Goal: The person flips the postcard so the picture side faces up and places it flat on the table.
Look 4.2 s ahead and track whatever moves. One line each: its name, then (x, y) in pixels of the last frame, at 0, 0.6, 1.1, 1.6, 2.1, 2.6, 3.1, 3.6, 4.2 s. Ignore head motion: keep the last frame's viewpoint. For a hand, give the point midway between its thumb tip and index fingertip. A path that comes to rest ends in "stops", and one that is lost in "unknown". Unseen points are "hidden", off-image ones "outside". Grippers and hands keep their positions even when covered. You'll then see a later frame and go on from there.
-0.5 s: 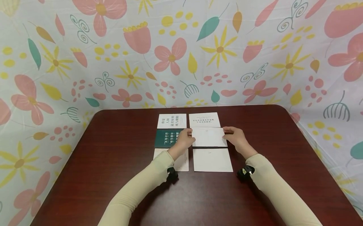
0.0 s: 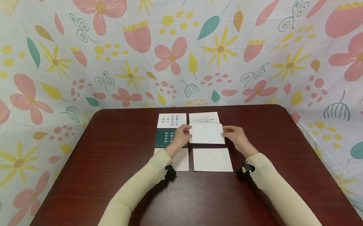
left hand: (197, 131) (194, 128) (193, 125) (195, 127) (198, 129) (198, 133) (199, 134) (199, 135) (198, 138)

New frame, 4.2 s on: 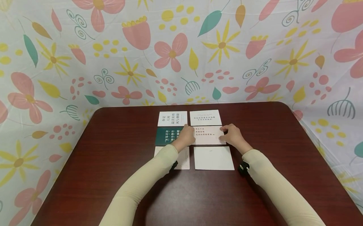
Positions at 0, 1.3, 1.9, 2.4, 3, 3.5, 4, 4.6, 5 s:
white postcard with lavender characters: (213, 158) (213, 158) (215, 158) (214, 157) (213, 149) (212, 146) (212, 142) stops
left hand: (199, 137) (203, 144) (206, 154) (204, 153) (199, 146) (199, 145) (200, 143) (199, 140) (198, 140)
right hand: (227, 133) (234, 141) (235, 152) (234, 151) (236, 144) (235, 141) stops

